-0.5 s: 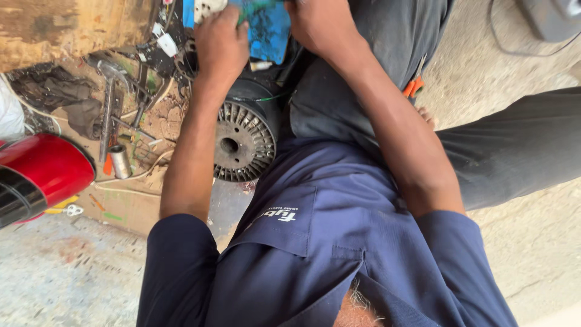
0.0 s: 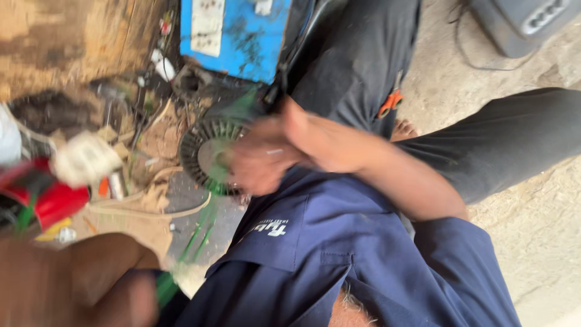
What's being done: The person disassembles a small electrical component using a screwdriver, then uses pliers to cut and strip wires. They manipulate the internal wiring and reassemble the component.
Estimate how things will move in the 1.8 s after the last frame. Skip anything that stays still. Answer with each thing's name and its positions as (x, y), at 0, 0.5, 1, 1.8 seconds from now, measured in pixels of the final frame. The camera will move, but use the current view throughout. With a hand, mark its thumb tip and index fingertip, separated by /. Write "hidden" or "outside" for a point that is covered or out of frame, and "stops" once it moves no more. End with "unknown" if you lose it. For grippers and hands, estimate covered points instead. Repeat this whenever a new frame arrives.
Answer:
white electrical component with green and black wires: (136, 186) (212, 131) (249, 150) (285, 126)
left hand: (111, 285)/(134, 251) (99, 181)/(114, 149) (116, 170)/(128, 133) (224, 139)/(223, 131)
right hand: (283, 101)/(225, 157) (271, 21)/(248, 36) outside (500, 38)/(492, 53)

